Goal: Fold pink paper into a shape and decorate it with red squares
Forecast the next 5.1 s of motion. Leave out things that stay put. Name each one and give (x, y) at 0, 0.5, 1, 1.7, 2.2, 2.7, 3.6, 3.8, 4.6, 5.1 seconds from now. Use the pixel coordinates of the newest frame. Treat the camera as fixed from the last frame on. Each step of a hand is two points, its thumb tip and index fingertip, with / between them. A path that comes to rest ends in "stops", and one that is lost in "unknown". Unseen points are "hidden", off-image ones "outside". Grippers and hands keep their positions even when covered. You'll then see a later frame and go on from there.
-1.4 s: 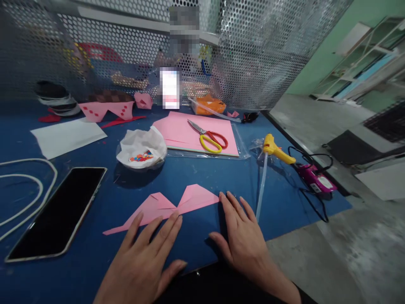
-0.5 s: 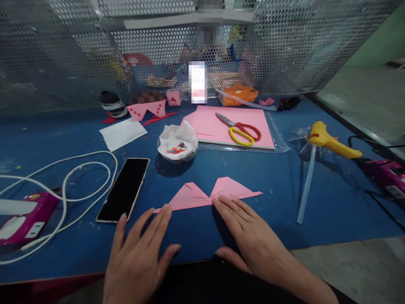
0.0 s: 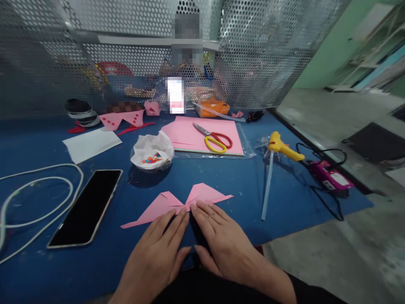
folded pink paper glasses: (185, 205) (185, 206) (184, 207) (183, 207) (185, 206) (188, 202) (183, 193) (180, 195) stops
left hand: (188, 243)/(191, 216) (192, 242)/(191, 215) (175, 247)/(172, 219) (181, 247)/(182, 218) (190, 245)/(192, 216) (186, 227)/(191, 207) (180, 203)/(180, 200) (177, 203)/(178, 200) (176, 207)/(179, 202) (177, 207)/(181, 200)
right hand: (197, 246)/(191, 210) (222, 227)/(223, 195) (211, 233)/(212, 198) (216, 231)/(214, 198) (210, 230)/(212, 199) (226, 203)/(220, 198) (235, 193)/(231, 194) (228, 193)/(227, 195) (235, 208)/(232, 210) (273, 198)/(271, 196)

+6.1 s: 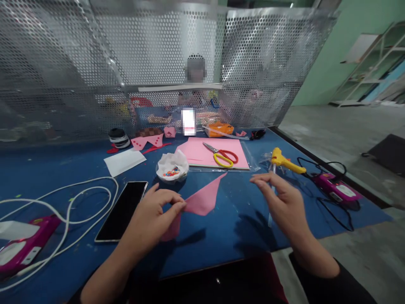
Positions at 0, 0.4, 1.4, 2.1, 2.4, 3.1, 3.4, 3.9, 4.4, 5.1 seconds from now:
folded pink paper glasses: (189, 204) (199, 215) (232, 193) (205, 201) (205, 198) (209, 206) (208, 210) (209, 205) stops
left hand: (183, 201)/(183, 211) (197, 206)/(196, 224) (167, 212)/(164, 224) (206, 198)/(203, 207) (205, 197)/(202, 205) (197, 206)/(206, 192) (191, 239)/(208, 227) (193, 236)/(209, 226) (208, 231)/(214, 225) (207, 227)/(211, 230)
right hand: (251, 182)/(248, 183) (219, 192)/(217, 194) (251, 176)/(252, 176) (239, 182)/(230, 181) (230, 192)/(227, 202) (228, 220)/(217, 216) (225, 228)/(218, 223) (222, 228)/(214, 225) (226, 223)/(219, 224) (223, 224)/(220, 227)

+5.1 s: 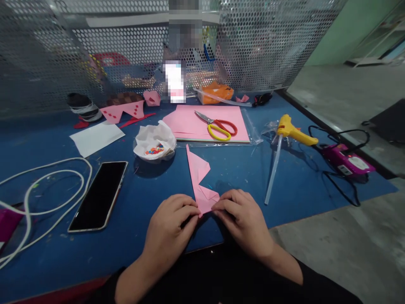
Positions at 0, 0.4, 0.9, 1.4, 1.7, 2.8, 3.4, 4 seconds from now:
left hand: (197, 212)/(201, 215) (197, 208)/(199, 213) (198, 204)/(198, 211) (198, 206)/(195, 209) (198, 207)/(202, 207) (199, 211)/(206, 209) (207, 232)/(205, 213) (198, 231)/(200, 214)
right hand: (215, 208)/(212, 210) (213, 206)/(214, 210) (212, 204)/(216, 209) (212, 204)/(218, 208) (212, 203)/(217, 209) (213, 203)/(216, 208) (220, 202)/(217, 201) (216, 222)/(203, 213)

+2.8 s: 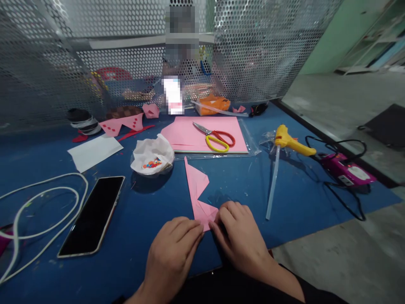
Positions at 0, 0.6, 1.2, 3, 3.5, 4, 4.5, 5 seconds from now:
small pink paper scrap: (239, 109) (239, 109) (239, 109) (233, 80) (142, 91) (141, 106) hidden hidden
left hand: (199, 231)/(206, 228) (207, 255)/(206, 232) (198, 254)/(200, 233) unknown
right hand: (213, 219)/(216, 225) (220, 219)/(217, 218) (217, 243)/(202, 233) (228, 85)/(230, 84) (142, 86)/(148, 88) (137, 85)/(143, 89) (209, 202)/(200, 195) (214, 250)/(204, 233)

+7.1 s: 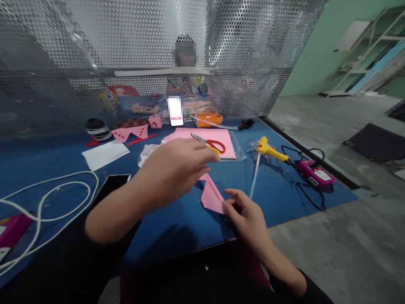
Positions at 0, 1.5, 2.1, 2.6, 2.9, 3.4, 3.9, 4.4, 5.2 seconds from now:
left hand: (208, 171)/(217, 171) (200, 213)/(201, 213) (202, 209)/(202, 216) (202, 207)/(199, 216) (203, 207)/(198, 215) (204, 210)/(207, 210) (205, 228)/(211, 213) (206, 232)/(209, 215) (203, 232)/(203, 217)
right hand: (226, 202)/(222, 196) (218, 212)/(214, 213) (214, 208)/(215, 211) (214, 208)/(217, 213) (214, 208)/(218, 213) (215, 207)/(218, 212) (213, 231)/(208, 206) (216, 236)/(209, 211) (218, 234)/(210, 215)

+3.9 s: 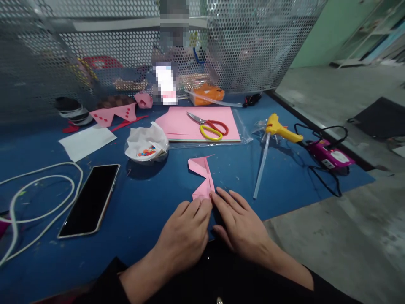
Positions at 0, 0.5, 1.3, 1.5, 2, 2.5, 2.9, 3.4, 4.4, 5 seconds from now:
folded pink paper glasses: (206, 178) (206, 180) (205, 181) (206, 180) (205, 181) (205, 180) (182, 176) (172, 188) (152, 198) (142, 190)
left hand: (207, 221)/(213, 204) (209, 226)/(211, 207) (205, 227)/(204, 210) (206, 228)/(204, 211) (204, 219)/(204, 205) (209, 203)/(208, 207) (154, 177)/(158, 176) (135, 194)/(141, 188) (166, 183)/(173, 166) (155, 170)/(158, 167)
right hand: (216, 222)/(209, 197) (220, 227)/(211, 202) (222, 225)/(212, 207) (222, 225)/(212, 205) (221, 226)/(213, 206) (230, 209)/(223, 190) (221, 183)/(226, 163) (196, 189)/(202, 170) (280, 136)/(278, 127) (277, 131)/(277, 132)

